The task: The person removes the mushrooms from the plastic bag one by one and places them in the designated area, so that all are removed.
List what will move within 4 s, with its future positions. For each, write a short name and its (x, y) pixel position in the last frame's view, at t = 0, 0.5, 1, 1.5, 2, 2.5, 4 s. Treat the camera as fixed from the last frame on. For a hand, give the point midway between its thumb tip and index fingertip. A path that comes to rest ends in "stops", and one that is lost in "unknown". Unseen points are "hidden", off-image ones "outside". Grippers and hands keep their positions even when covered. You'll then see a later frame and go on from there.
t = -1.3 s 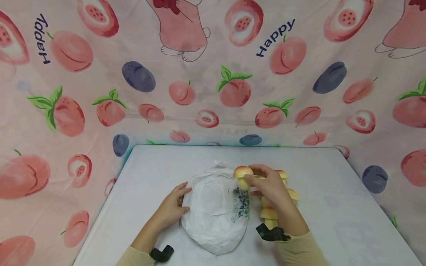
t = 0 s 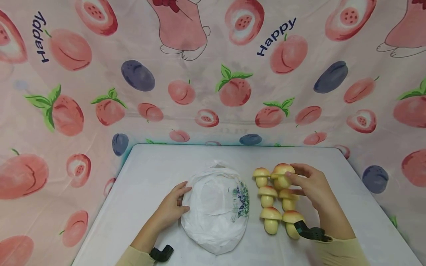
yellow toy mushroom with reddish cap: (283, 175) (294, 175) (299, 177) (299, 180) stops
right hand: (287, 168) (298, 168) (304, 171) (305, 174) (304, 176) (303, 176) (307, 177)

